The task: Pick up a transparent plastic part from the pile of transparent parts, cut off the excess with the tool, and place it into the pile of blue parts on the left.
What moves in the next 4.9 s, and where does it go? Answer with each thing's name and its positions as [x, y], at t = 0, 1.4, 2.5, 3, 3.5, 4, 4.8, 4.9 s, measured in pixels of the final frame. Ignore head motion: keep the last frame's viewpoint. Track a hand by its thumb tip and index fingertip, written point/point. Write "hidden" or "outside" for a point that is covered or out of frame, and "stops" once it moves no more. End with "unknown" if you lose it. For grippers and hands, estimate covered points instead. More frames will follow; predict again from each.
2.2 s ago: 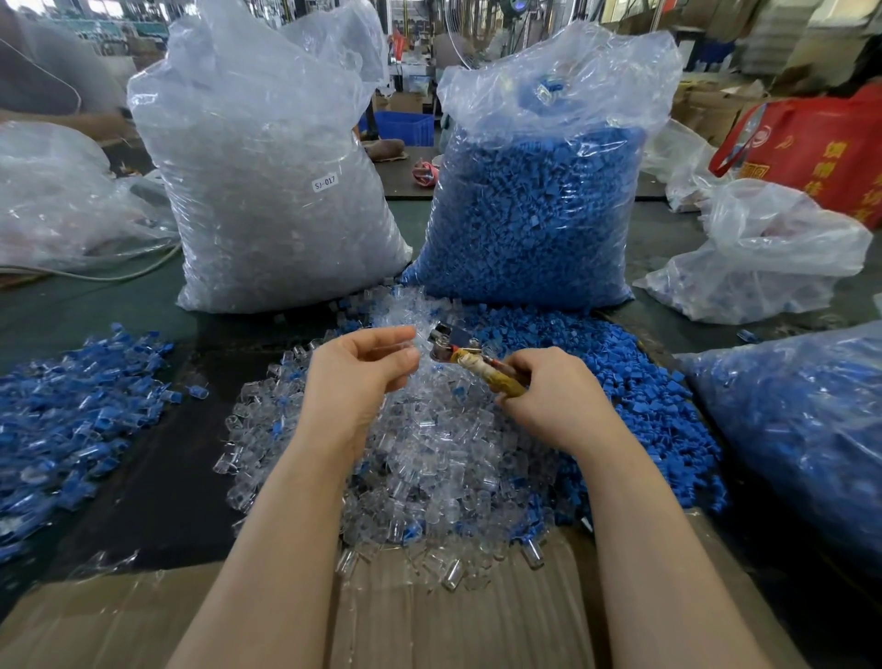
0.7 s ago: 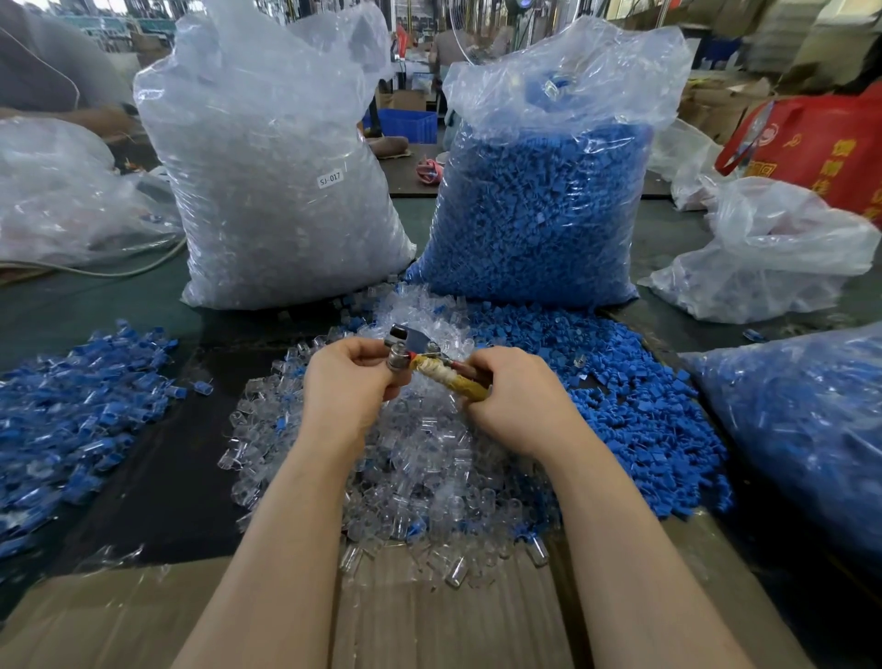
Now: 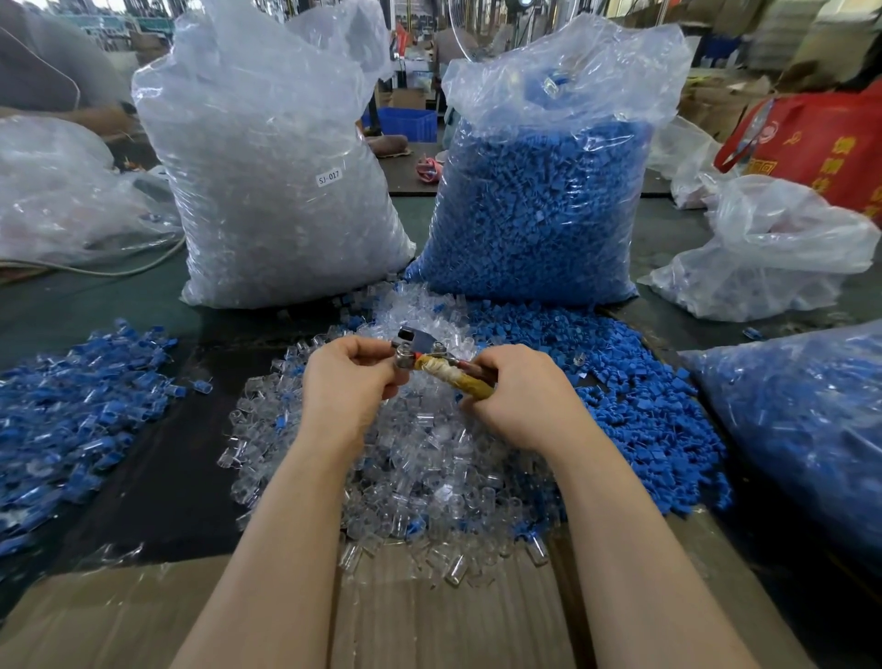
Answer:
cutting pliers with yellow taped handle: [441, 367] [540, 344] [548, 361] [503, 340] [513, 323] [505, 309] [472, 314] [480, 309]
small transparent plastic part: hidden hidden hidden [422, 373] [434, 356] [446, 347] [456, 342] [457, 343]
left hand: [398, 363]/[394, 352] [398, 355]/[385, 351] [440, 372]/[436, 373] [421, 369]/[417, 365] [434, 356]/[425, 351] [446, 353]/[439, 343] [457, 351]/[452, 341] [457, 349]/[450, 341]
right hand: [462, 399]/[476, 395] [553, 383]/[583, 370] [557, 398]/[587, 388] [512, 379]/[511, 370] [508, 353]/[520, 351] [491, 348]/[499, 346] [460, 355]/[456, 339] [462, 349]/[462, 344]

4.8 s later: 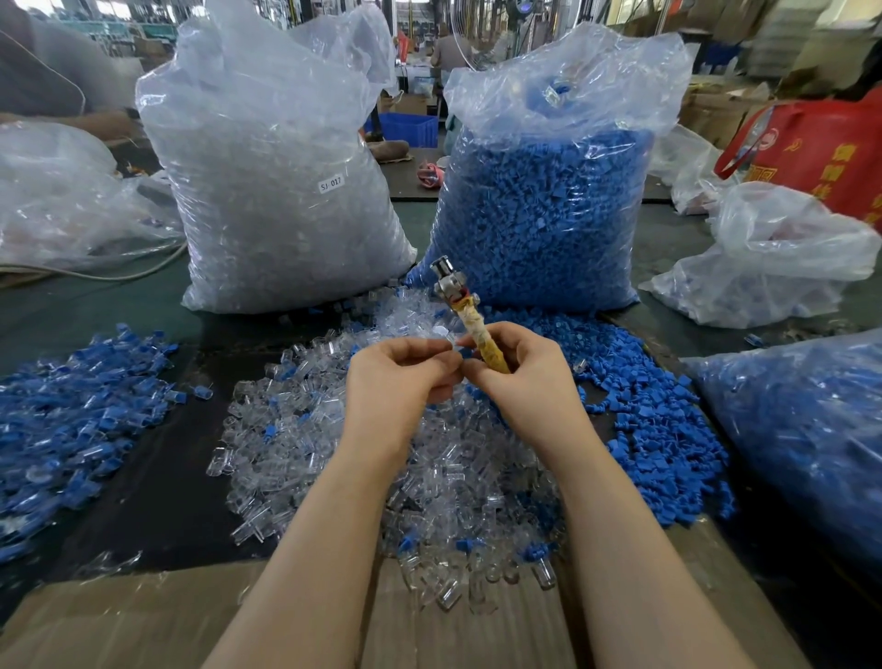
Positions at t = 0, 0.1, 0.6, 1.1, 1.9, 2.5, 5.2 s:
cutting pliers with yellow taped handle: [473, 320] [480, 315] [497, 307] [481, 307] [490, 339] [474, 322] [529, 365]
small transparent plastic part: [456, 349] [457, 350] [454, 347] [454, 337] [429, 331] [455, 343] hidden
small blue plastic part: hidden [467, 350] [461, 341] [461, 335] [433, 327] hidden hidden
left hand: [457, 357]/[453, 348] [457, 356]/[450, 348] [458, 354]/[451, 348] [456, 346]/[453, 335] [430, 336]/[428, 329] [451, 346]/[448, 340] [238, 323]/[235, 311]
right hand: [461, 361]/[457, 346] [463, 356]/[462, 351] [470, 341]/[473, 344] [464, 338]/[469, 342] [483, 378]/[482, 372] [456, 350]/[467, 353] [539, 396]/[554, 396]

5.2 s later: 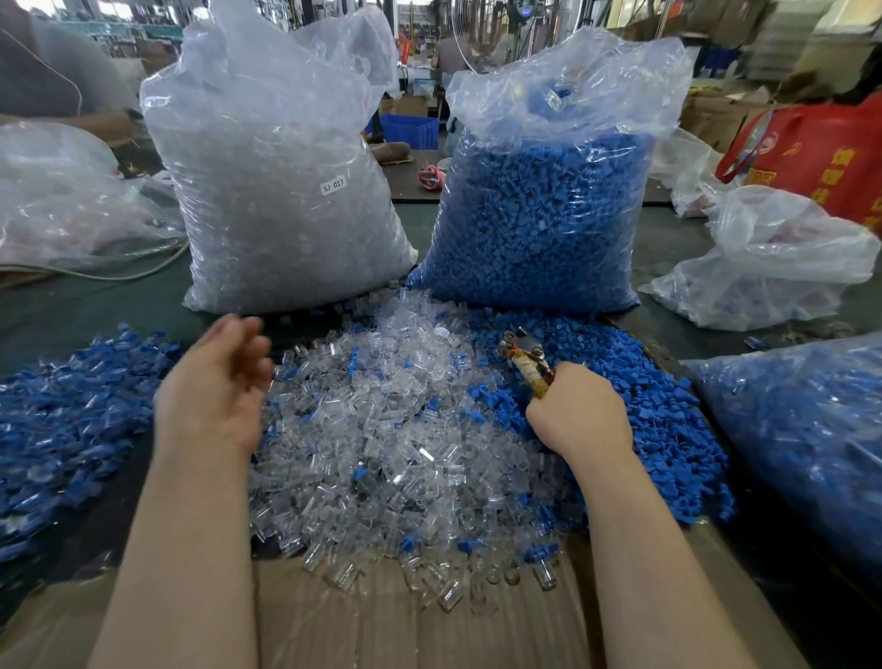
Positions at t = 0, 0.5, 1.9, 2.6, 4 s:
cutting pliers with yellow taped handle: [529, 367] [522, 371] [481, 332] [489, 309] [475, 357]
small transparent plastic part: hidden hidden [462, 352] [458, 340] [426, 323]
small blue plastic part: hidden hidden hidden [464, 338] [430, 318]
left hand: [240, 324]/[238, 312] [422, 384]/[414, 365] [458, 354]/[467, 338] [452, 341]/[460, 331] [421, 320]/[424, 317]
right hand: [540, 398]/[554, 398] [534, 400]/[550, 391] [476, 368]/[487, 373] [465, 346]/[472, 349] [465, 399]/[467, 389]

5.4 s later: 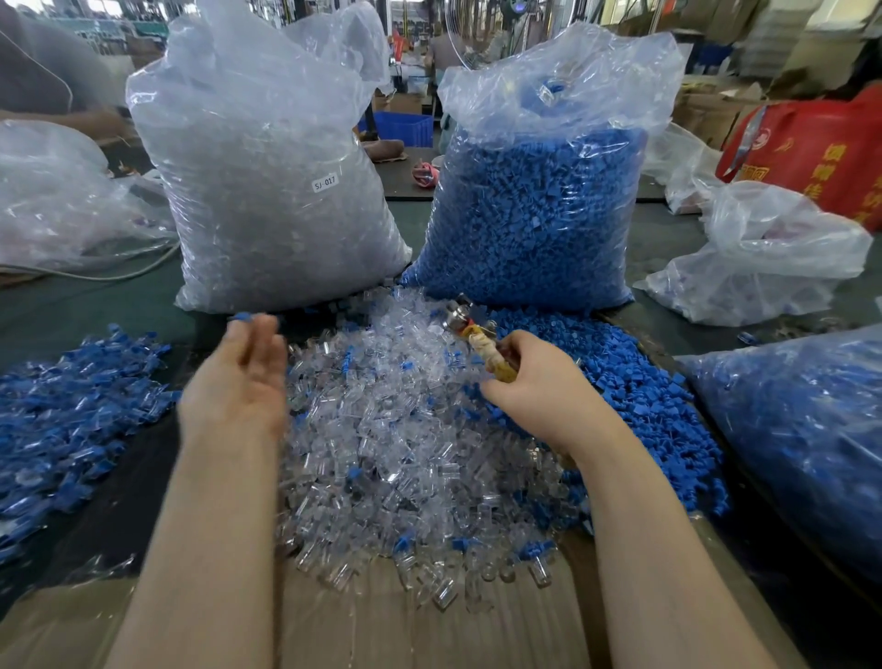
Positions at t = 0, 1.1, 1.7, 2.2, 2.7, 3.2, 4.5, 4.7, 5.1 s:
cutting pliers with yellow taped handle: [482, 345] [434, 355] [523, 356] [512, 361] [515, 358] [524, 314] [499, 297] [514, 296] [514, 285]
small transparent plastic part: hidden hidden hidden hidden [439, 350] [453, 345] [459, 350] [462, 350] [452, 340]
left hand: [246, 322]/[247, 321] [426, 324]/[426, 343] [447, 393]/[438, 345] [440, 371]/[446, 368] [435, 347]/[438, 348] [448, 357]/[452, 336] [463, 357]/[463, 349] [460, 351]/[455, 348] [454, 347]/[444, 340]
right hand: [475, 376]/[489, 367] [455, 394]/[438, 337] [526, 397]/[551, 390] [532, 405]/[542, 406] [532, 398]/[546, 396] [513, 352]/[506, 352] [469, 341]/[463, 341] [469, 342]/[476, 342] [470, 329]/[474, 332]

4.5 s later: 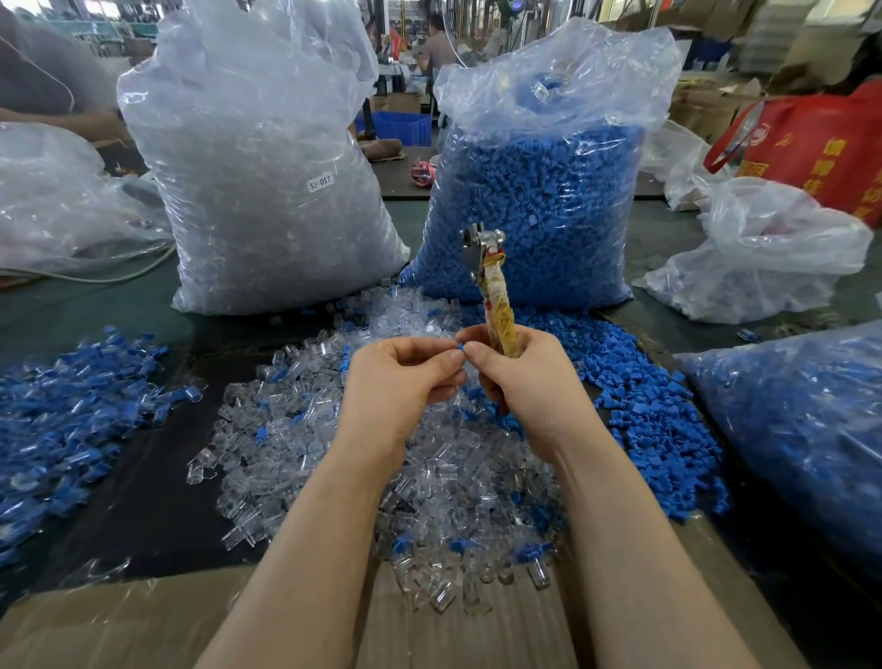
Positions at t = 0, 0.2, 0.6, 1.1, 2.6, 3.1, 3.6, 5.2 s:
cutting pliers with yellow taped handle: [496, 297] [511, 295] [511, 284] [492, 283] [464, 348] [462, 351] [458, 352] [511, 359]
small transparent plastic part: [456, 350] [459, 350] [449, 340] [451, 334] [403, 318] [401, 316] [397, 312] hidden
small blue plastic part: [462, 346] [461, 342] [459, 332] [456, 328] [406, 313] [404, 312] [399, 309] hidden
left hand: [460, 357]/[460, 349] [457, 352]/[453, 349] [451, 347]/[441, 340] [457, 342]/[453, 333] [395, 318]/[399, 311] [395, 317]/[396, 311] [391, 317]/[395, 311] [178, 350]/[179, 347]
right hand: [466, 341]/[460, 341] [467, 342]/[473, 342] [467, 329]/[472, 332] [462, 329]/[464, 334] [475, 410]/[473, 381] [478, 410]/[474, 381] [477, 417]/[465, 383] [532, 398]/[543, 401]

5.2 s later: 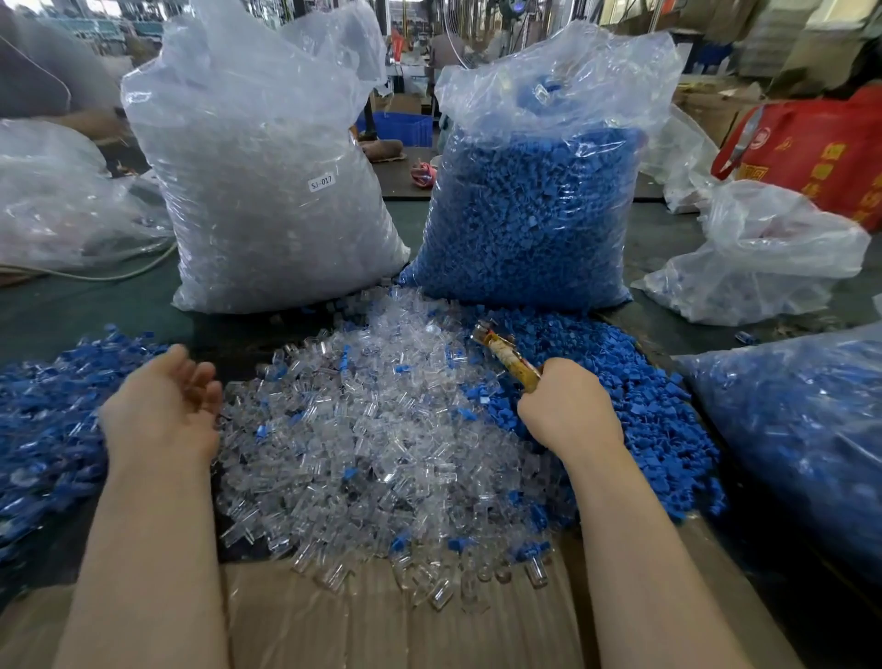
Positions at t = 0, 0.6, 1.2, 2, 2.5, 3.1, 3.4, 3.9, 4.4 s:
cutting pliers with yellow taped handle: [510, 359] [505, 365] [508, 318] [500, 365] [511, 330] [472, 298] [466, 298] [471, 294] [461, 345]
small transparent plastic part: hidden hidden [412, 343] [410, 353] [415, 345] [443, 340] [451, 345] [449, 340] [405, 319]
small blue plastic part: hidden hidden hidden hidden hidden [455, 346] [457, 345] [454, 342] [408, 313]
left hand: [180, 348]/[180, 344] [407, 394]/[399, 373] [408, 340]/[410, 349] [411, 371]/[408, 348] [418, 358]/[414, 347] [438, 344]/[439, 336] [448, 350]/[456, 337] [445, 342]/[441, 337] [400, 321]/[400, 314]
right hand: [531, 398]/[541, 401] [524, 397]/[537, 385] [494, 352]/[505, 352] [519, 401]/[534, 404] [505, 371]/[515, 368] [461, 346]/[477, 335] [458, 344]/[474, 331] [461, 344]/[467, 338] [462, 403]/[464, 386]

